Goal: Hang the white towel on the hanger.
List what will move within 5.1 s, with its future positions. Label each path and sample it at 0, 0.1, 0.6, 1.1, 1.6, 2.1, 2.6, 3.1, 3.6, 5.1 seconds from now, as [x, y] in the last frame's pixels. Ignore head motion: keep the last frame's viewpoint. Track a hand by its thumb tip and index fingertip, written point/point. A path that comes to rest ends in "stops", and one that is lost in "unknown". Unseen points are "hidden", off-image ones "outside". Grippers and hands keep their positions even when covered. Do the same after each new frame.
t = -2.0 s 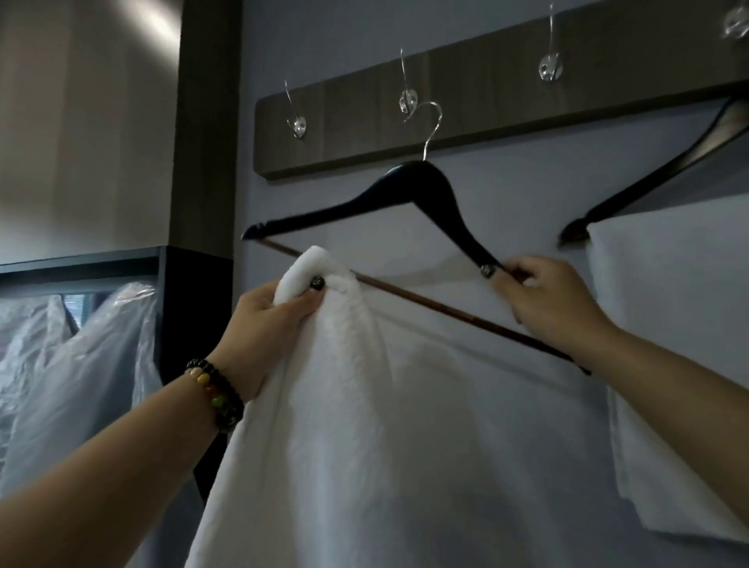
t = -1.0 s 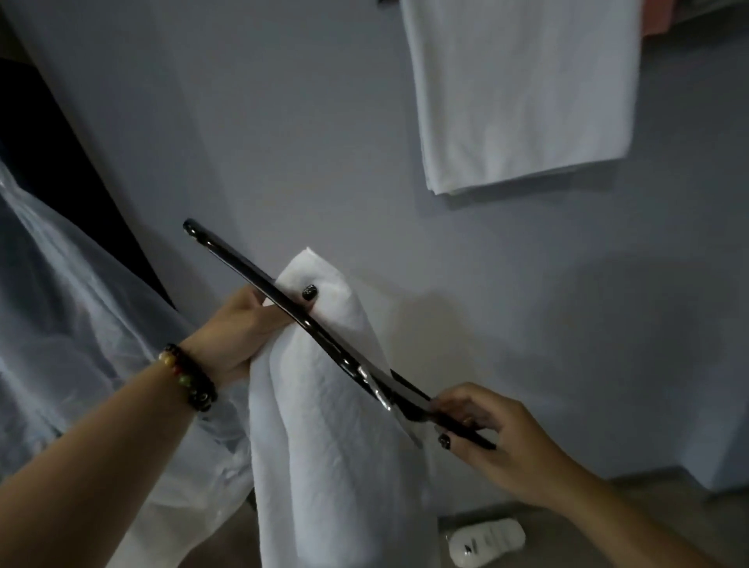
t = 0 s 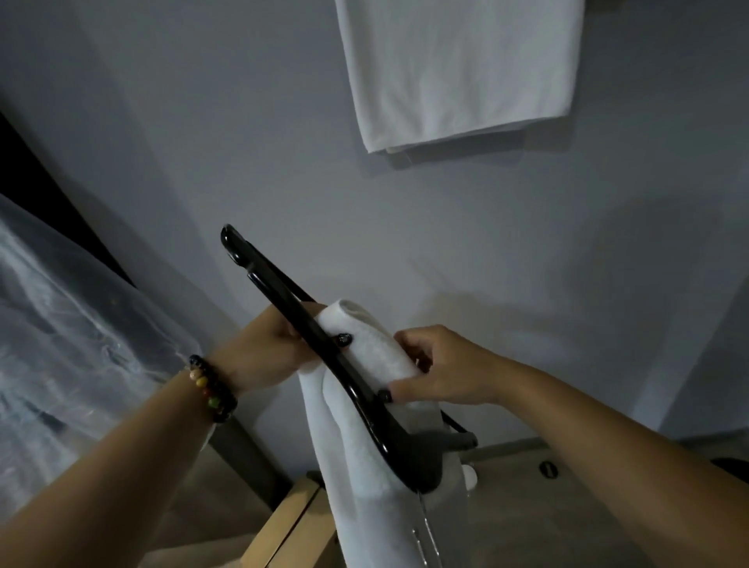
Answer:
fluffy white towel: [369, 439] [366, 444] [339, 413] [348, 395] [361, 431] [349, 416] [335, 419] [364, 422] [369, 464] [406, 400]
black wooden hanger: [374, 416] [372, 415] [371, 428] [371, 427] [384, 450] [349, 474] [336, 489] [358, 493] [353, 530] [346, 435]
left hand: [351, 338]/[351, 335] [342, 338]/[343, 335] [278, 341]/[283, 343] [272, 364]/[268, 358] [275, 438]/[272, 383] [253, 374]/[249, 365] [234, 358]/[233, 358] [288, 338]/[283, 337] [313, 364]/[313, 362] [358, 408]/[347, 402]
right hand: [380, 390]/[380, 368] [391, 411]/[382, 383] [403, 362]/[426, 359] [390, 327]/[425, 330] [389, 352]/[418, 352] [383, 390]/[417, 345] [366, 364]/[416, 348] [434, 356]/[486, 360] [334, 402]/[343, 372] [427, 283]/[430, 302]

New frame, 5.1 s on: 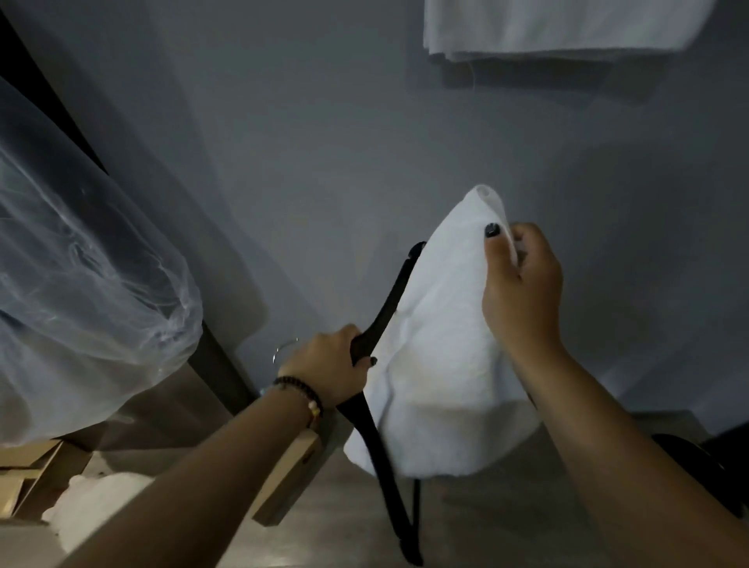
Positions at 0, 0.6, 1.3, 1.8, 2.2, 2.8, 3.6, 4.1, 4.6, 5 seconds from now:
fluffy white towel: [445, 357] [419, 368] [417, 387] [388, 362] [389, 382] [374, 308] [372, 328] [376, 297] [376, 368] [364, 363]
black wooden hanger: [357, 381] [356, 253] [331, 255] [373, 237] [372, 223] [364, 118] [447, 102] [346, 73] [325, 107] [328, 146]
left hand: [374, 355]/[360, 346] [401, 250]/[370, 227] [383, 254]/[353, 243] [420, 247]/[391, 217] [375, 223]/[373, 197] [234, 222]/[260, 256] [237, 245]/[248, 293] [219, 200]/[218, 189] [403, 235]/[348, 251] [412, 268]/[355, 273]
right hand: [495, 229]/[493, 252] [522, 384]/[528, 390] [506, 253]/[535, 294] [507, 262]/[528, 227] [410, 236]/[420, 255] [436, 167]/[445, 194] [490, 142]/[534, 176] [410, 112]/[468, 147] [499, 125]/[512, 110] [489, 216]/[490, 224]

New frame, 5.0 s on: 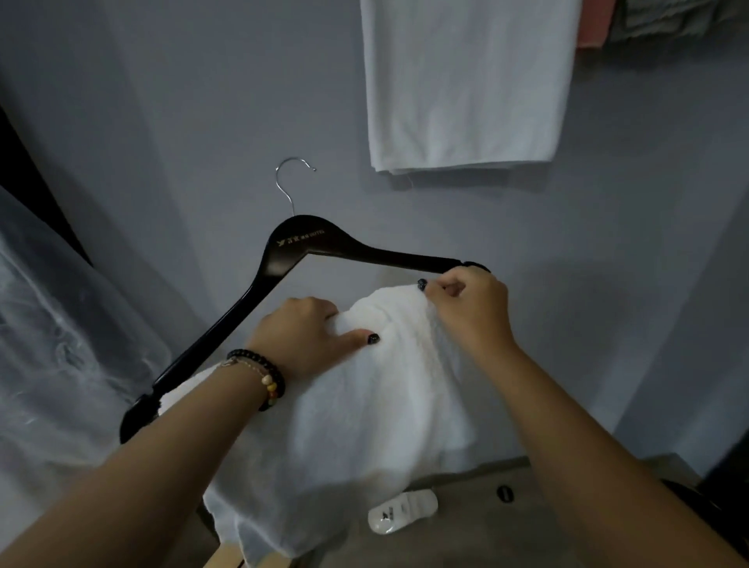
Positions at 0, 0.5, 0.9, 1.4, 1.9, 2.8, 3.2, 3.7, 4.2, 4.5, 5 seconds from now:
fluffy white towel: [345, 416] [315, 448] [317, 444] [354, 446] [329, 449] [317, 471] [339, 433] [372, 361] [373, 359] [366, 354] [377, 391]
black wooden hanger: [304, 244] [298, 274] [274, 276] [272, 286] [309, 302] [259, 312] [312, 262] [382, 202] [356, 192] [366, 196] [421, 185]
left hand: [376, 328]/[331, 338] [347, 360]/[309, 354] [340, 361]/[297, 359] [349, 367]/[304, 381] [335, 390]/[311, 369] [301, 427]/[284, 398] [321, 382]/[310, 360] [339, 318]/[326, 317] [346, 335]/[331, 330] [304, 299]/[317, 279] [321, 357]/[308, 348]
right hand: [432, 284]/[433, 289] [401, 326]/[407, 337] [416, 311]/[428, 319] [412, 310]/[431, 316] [344, 299]/[349, 300] [333, 346]/[341, 353] [331, 301]/[327, 301] [378, 227]/[372, 225] [360, 213]/[354, 212] [362, 221]/[355, 224] [348, 207]/[350, 199]

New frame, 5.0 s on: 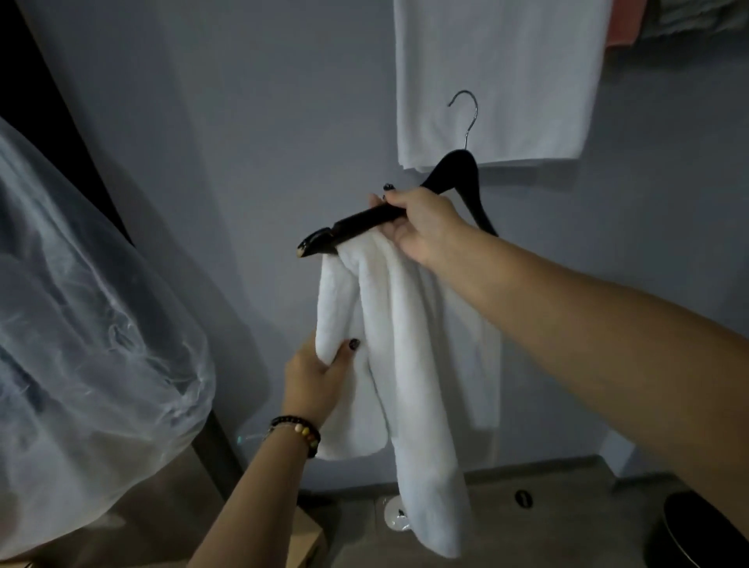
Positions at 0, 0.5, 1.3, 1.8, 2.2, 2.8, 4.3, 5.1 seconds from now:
fluffy white towel: [404, 375] [427, 337] [405, 296] [418, 372] [416, 380] [463, 420] [462, 415] [420, 428]
black wooden hanger: [451, 178] [452, 129] [474, 124] [484, 205] [506, 248] [528, 242] [518, 250] [458, 279]
left hand: [352, 341]/[340, 332] [367, 321]/[361, 321] [377, 285]/[387, 275] [393, 358]/[395, 355] [417, 370]/[407, 363] [398, 374]/[406, 375] [449, 386]/[420, 380] [403, 359]/[413, 371]
right hand: [381, 199]/[383, 192] [387, 162]/[392, 152] [375, 155]/[388, 153] [377, 224]/[389, 221] [393, 252]/[412, 243] [422, 263]/[439, 255] [413, 285]/[438, 279] [373, 323]/[378, 324]

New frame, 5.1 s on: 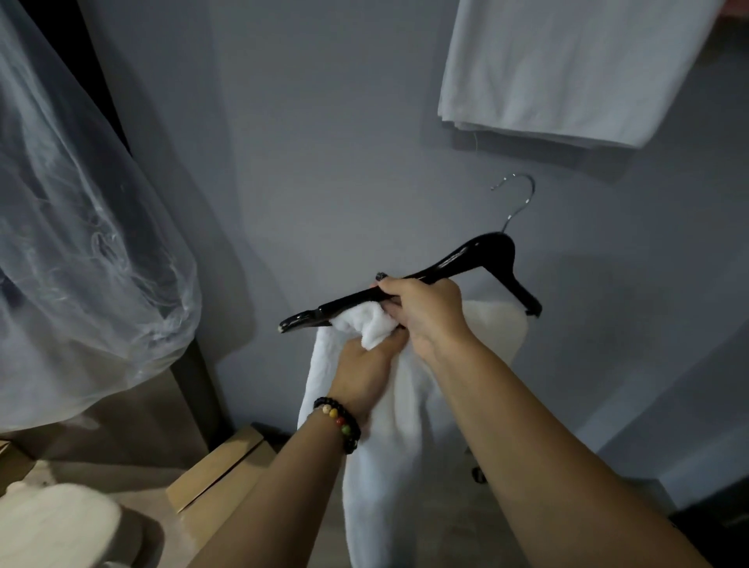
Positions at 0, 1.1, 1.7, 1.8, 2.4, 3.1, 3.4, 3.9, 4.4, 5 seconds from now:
fluffy white towel: [404, 404] [387, 427] [386, 429] [383, 415] [344, 309] [274, 235] [274, 219] [311, 164] outside outside
black wooden hanger: [480, 255] [475, 306] [447, 278] [442, 266] [345, 174] [265, 60] [255, 4] outside outside outside
left hand: [400, 330]/[408, 345] [389, 350]/[404, 371] [346, 359]/[339, 371] [352, 364]/[336, 370] [399, 372]/[350, 336] [305, 285]/[297, 270] [250, 187]/[238, 159] [312, 76]/[276, 48] outside outside
right hand: [376, 285]/[381, 288] [378, 318]/[384, 339] [370, 315]/[370, 324] [378, 309]/[375, 318] [359, 207]/[363, 232] [289, 94]/[303, 134] [295, 44]/[308, 84] outside outside outside

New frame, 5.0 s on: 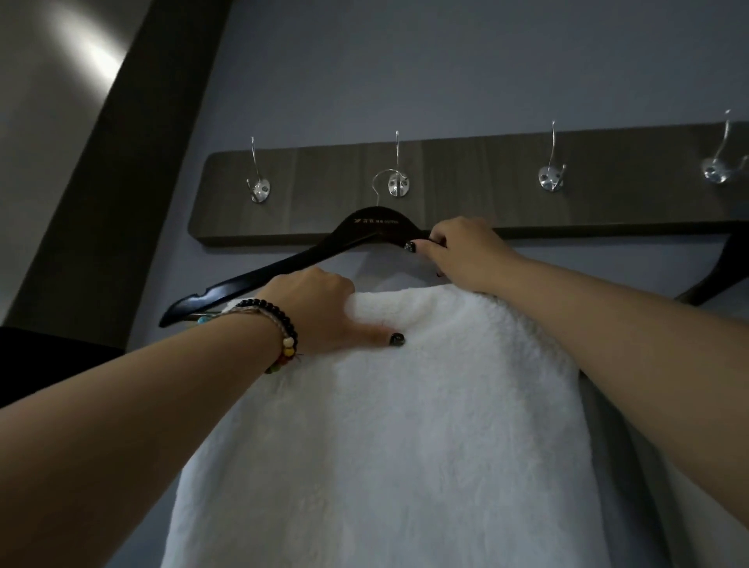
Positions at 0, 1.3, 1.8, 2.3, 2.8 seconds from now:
fluffy white towel: [398, 439] [402, 551] outside [325, 553] outside
black wooden hanger: [377, 228] [387, 250] stops
left hand: [404, 336]/[346, 316] [262, 452]/[235, 494] unknown
right hand: [409, 240]/[434, 262] [562, 416]/[559, 434] [556, 492]/[524, 511] outside outside

